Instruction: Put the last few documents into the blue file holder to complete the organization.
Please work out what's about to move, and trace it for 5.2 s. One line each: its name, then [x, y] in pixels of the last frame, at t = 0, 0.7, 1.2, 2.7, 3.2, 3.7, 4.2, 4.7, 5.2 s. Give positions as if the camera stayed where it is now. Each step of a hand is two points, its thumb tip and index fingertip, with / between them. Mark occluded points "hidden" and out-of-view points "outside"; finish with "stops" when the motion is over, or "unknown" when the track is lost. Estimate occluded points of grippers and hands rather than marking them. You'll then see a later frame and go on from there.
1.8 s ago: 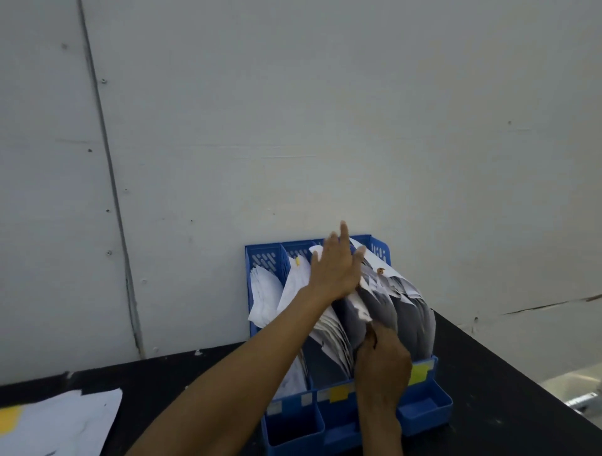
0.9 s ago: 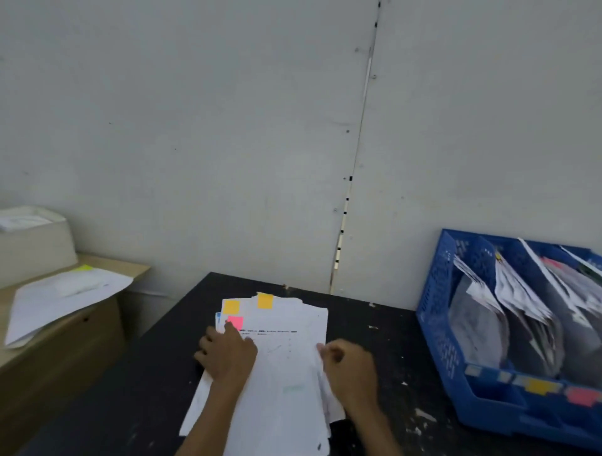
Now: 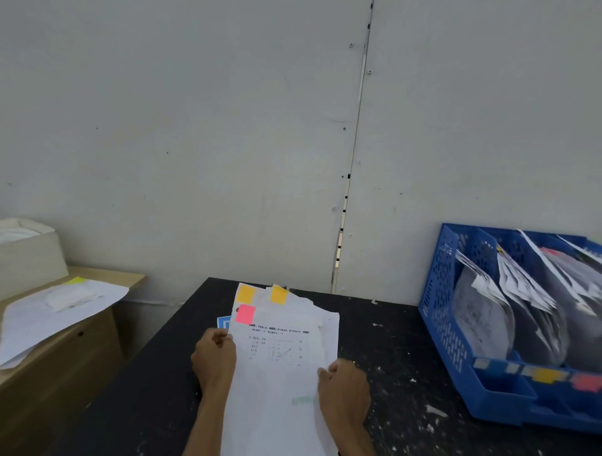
worn document with pink sticky note: [279, 381] [350, 324] outside [562, 285] [587, 306] [585, 295] [567, 283] stops
comic worksheet with yellow sticky note: hidden hidden hidden hidden hidden hidden [320, 329] [277, 366] [294, 356]
left hand: [227, 339]/[230, 335] [311, 310]/[314, 304] [543, 255]/[554, 254] unknown
right hand: [322, 364]/[328, 371] [397, 309]/[395, 319] outside [578, 341]/[584, 335] outside/[596, 334] [595, 321]/outside [496, 298]/[499, 290] [316, 357]/[328, 349] [341, 334]/[338, 340]

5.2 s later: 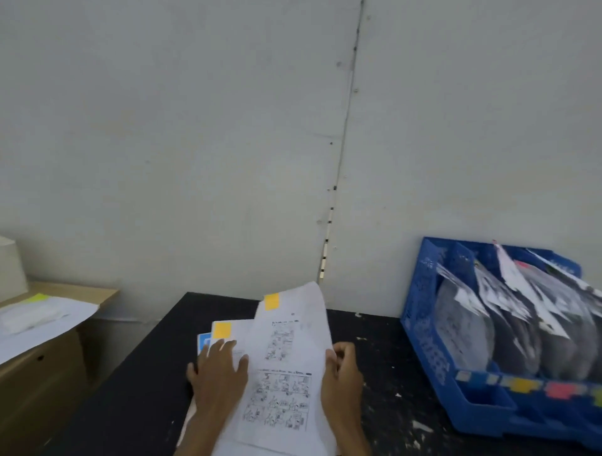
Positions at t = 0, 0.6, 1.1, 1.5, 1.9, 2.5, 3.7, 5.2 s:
comic worksheet with yellow sticky note: [282, 376] [498, 323] outside outside outside [544, 303] [521, 316] [521, 316]
star emblem document with yellow sticky note: hidden [262, 334] [262, 334] [262, 334] [262, 334] [262, 334] [268, 392] [390, 302]
left hand: [244, 353]/[233, 339] [434, 301]/[416, 273] [497, 289]/[495, 295] [547, 245]/[536, 261] [539, 231]/[540, 256] [506, 260]/[489, 238] [233, 358]/[221, 348] [349, 324]/[356, 306]
right hand: [331, 351]/[328, 357] [484, 311]/[494, 305] outside outside [586, 309]/[592, 310] [526, 327]/[521, 346] [340, 342]/[344, 349] [418, 308]/[421, 300]

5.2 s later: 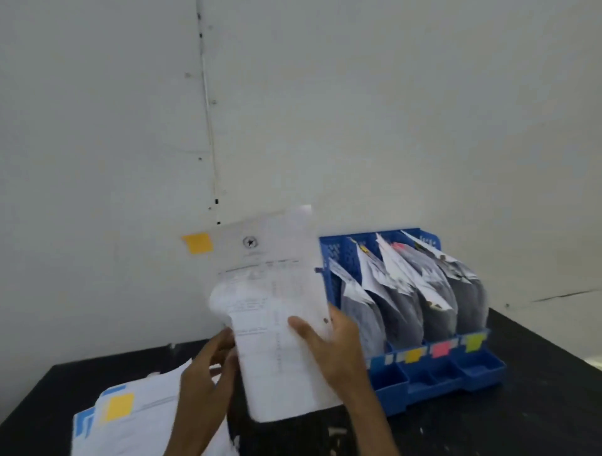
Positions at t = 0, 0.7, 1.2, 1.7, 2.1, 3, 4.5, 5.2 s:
star emblem document with yellow sticky note: [277, 315] [390, 270] [444, 248] [408, 268] [398, 284] [384, 293] hidden hidden
printed form with yellow sticky note: [146, 418] [146, 418] [146, 418] [146, 418] [146, 418] [190, 452] [403, 295] hidden
left hand: [239, 352]/[239, 331] [384, 255]/[387, 248] [389, 217]/[400, 238] [400, 210]/[368, 214] [374, 251]/[370, 219] [139, 419]/[122, 400] [321, 296]/[331, 282] unknown

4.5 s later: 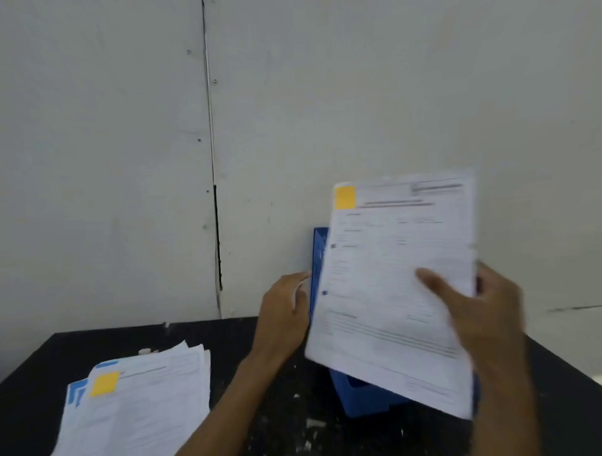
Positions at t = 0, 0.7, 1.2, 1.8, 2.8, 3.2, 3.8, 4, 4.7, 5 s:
printed form with yellow sticky note: [395, 291] hidden hidden [380, 274] [399, 273] hidden hidden hidden hidden hidden
printed table document with yellow sticky note: [141, 409] [141, 409] [141, 409] [141, 409] [141, 409] [141, 409] [155, 438] [159, 432] [167, 389] [233, 351]

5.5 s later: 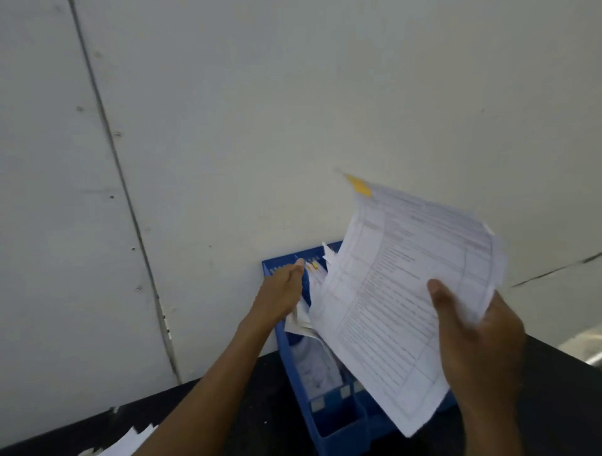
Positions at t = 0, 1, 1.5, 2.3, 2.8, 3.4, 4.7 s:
printed table document with yellow sticky note: [404, 296] [355, 303] [340, 306] [342, 303] [343, 303] [316, 306] [316, 306]
document with blue logo and yellow sticky note: [139, 429] [139, 429] [139, 429] [139, 429] [139, 429] [139, 429] outside

